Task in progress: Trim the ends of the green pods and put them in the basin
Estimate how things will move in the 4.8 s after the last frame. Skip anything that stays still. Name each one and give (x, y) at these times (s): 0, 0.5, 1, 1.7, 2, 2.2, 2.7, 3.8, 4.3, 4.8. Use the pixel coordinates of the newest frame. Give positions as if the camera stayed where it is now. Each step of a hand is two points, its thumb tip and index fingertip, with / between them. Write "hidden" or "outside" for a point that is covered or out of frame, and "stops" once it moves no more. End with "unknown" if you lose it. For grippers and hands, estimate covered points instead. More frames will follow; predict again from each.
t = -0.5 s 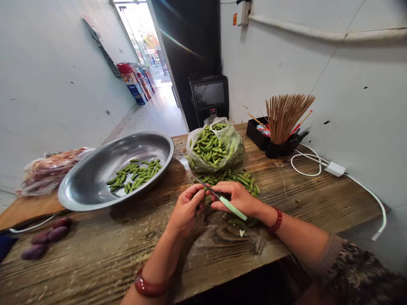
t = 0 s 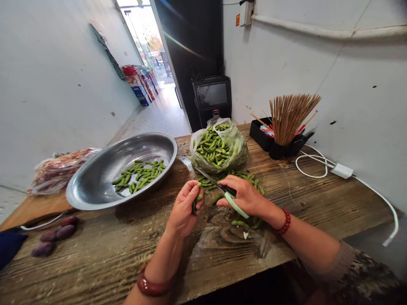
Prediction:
scissors with pale green handles: (223, 192) (221, 196) (220, 194) (223, 193) (224, 192) (221, 194) (222, 193) (233, 178) (234, 179) (244, 166)
handful of green pods: (196, 202) (197, 202) (201, 203) (199, 203) (202, 205) (203, 204) (204, 202) (208, 202) (184, 197) hidden
left hand: (201, 186)/(200, 187) (200, 187)/(199, 186) (205, 188)/(208, 190) (202, 187)/(205, 192) (203, 188)/(205, 195) (207, 188)/(209, 192) (206, 187)/(209, 192) (211, 191)/(215, 191) (191, 184)/(188, 184) (152, 163)/(148, 158)
right hand: (217, 205)/(217, 187) (216, 213)/(214, 193) (217, 212)/(214, 190) (215, 206)/(213, 190) (217, 201)/(214, 192) (218, 200)/(213, 194) (217, 199)/(213, 192) (224, 188)/(223, 180) (225, 188)/(223, 180) (235, 172)/(233, 165)

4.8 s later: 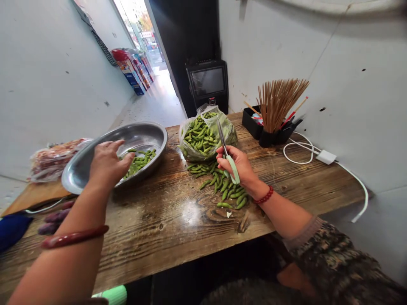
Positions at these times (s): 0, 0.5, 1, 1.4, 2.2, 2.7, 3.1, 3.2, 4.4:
scissors with pale green handles: (226, 153) (247, 145) (242, 190) (205, 186) (219, 195) (219, 197) (218, 197) stops
handful of green pods: hidden hidden (193, 195) (180, 208) hidden hidden hidden hidden hidden
left hand: (139, 152)/(135, 147) (205, 183)/(205, 183) (199, 200)/(195, 196) (188, 212)/(186, 208) (201, 197)/(202, 195) (199, 199)/(203, 200) (199, 199)/(202, 201) (199, 199)/(202, 202) (195, 197)/(197, 200)
right hand: (217, 160)/(217, 153) (235, 152)/(233, 145) (245, 201)/(242, 190) (205, 195)/(202, 183) (220, 204)/(209, 190) (221, 208)/(210, 194) stops

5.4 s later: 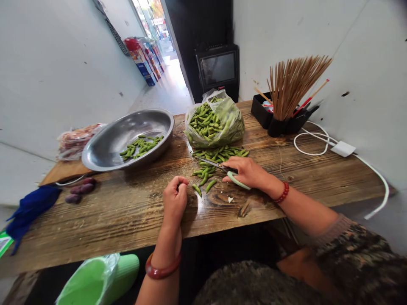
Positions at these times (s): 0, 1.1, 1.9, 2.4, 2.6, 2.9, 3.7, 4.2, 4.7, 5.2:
scissors with pale green handles: (225, 170) (221, 182) (219, 187) (213, 185) (208, 174) (203, 169) (202, 168) (205, 164) (202, 165) (201, 165)
left hand: (187, 185)/(190, 183) (195, 184)/(193, 182) (198, 185)/(195, 186) (200, 184)/(199, 182) (196, 175)/(195, 173) (192, 166)/(191, 166) (188, 164)/(189, 163) (188, 163)/(188, 163) (185, 160)/(188, 158) (185, 161)/(186, 160)
right hand: (223, 181)/(221, 168) (222, 193)/(216, 182) (221, 194)/(220, 187) (212, 198)/(209, 182) (208, 188)/(206, 175) (203, 179)/(203, 168) (200, 177)/(194, 163) (203, 173)/(199, 162) (199, 178)/(196, 160) (200, 179)/(195, 160)

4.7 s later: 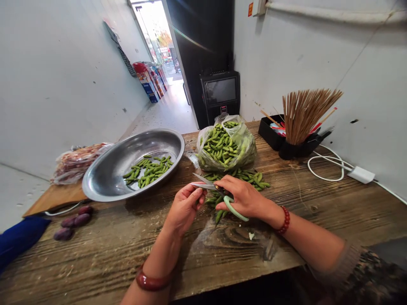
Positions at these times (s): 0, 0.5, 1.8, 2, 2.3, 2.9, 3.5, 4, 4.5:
scissors with pale green handles: (220, 192) (220, 193) (226, 184) (226, 185) (226, 185) (221, 191) (219, 193) stops
left hand: (204, 189)/(205, 185) (205, 190)/(203, 187) (210, 192)/(211, 189) (215, 201)/(217, 200) (213, 200)/(212, 201) (204, 189)/(204, 186) (202, 187)/(200, 186) (206, 190)/(206, 187) (208, 191)/(207, 189)
right hand: (218, 209)/(213, 187) (219, 209)/(213, 187) (221, 196)/(218, 179) (220, 196)/(218, 179) (221, 194)/(218, 178) (218, 205)/(213, 185) (218, 205)/(213, 186) stops

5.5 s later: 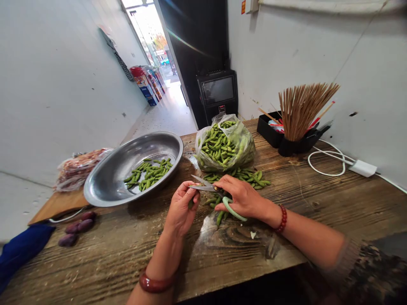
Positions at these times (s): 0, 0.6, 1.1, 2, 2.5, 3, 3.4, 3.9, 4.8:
handful of green pods: (191, 202) (192, 203) (193, 204) (194, 201) (196, 197) (198, 194) (200, 191) (190, 196) (191, 196)
left hand: (198, 188)/(194, 186) (200, 189)/(196, 189) (201, 188)/(198, 190) (200, 188)/(197, 188) (211, 196)/(214, 196) (213, 204)/(213, 208) (204, 192)/(203, 192) (203, 191)/(204, 187) (205, 192)/(206, 189)
right hand: (217, 210)/(213, 188) (218, 209)/(213, 188) (218, 207)/(213, 187) (217, 201)/(216, 185) (218, 198)/(217, 182) (219, 198)/(217, 183) (219, 198)/(216, 182) (217, 210)/(213, 188) (218, 206)/(213, 189)

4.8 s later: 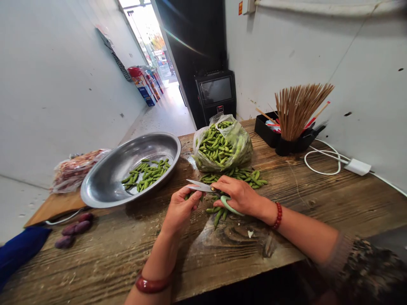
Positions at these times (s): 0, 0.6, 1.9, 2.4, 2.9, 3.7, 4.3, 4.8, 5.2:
scissors with pale green handles: (216, 192) (217, 190) (216, 190) (220, 185) (221, 183) (220, 185) (217, 190) stops
left hand: (203, 192)/(203, 190) (192, 186)/(189, 184) (202, 189)/(198, 189) (191, 186)/(190, 185) (218, 205)/(216, 202) (205, 193)/(201, 193) (202, 190)/(202, 187) (204, 191)/(204, 189) (204, 191)/(204, 190)
right hand: (215, 206)/(210, 189) (214, 208)/(211, 185) (214, 203)/(212, 189) (216, 197)/(215, 182) (217, 194)/(215, 178) (217, 196)/(215, 181) (216, 206)/(211, 186) (215, 210)/(210, 188) (215, 208)/(211, 190)

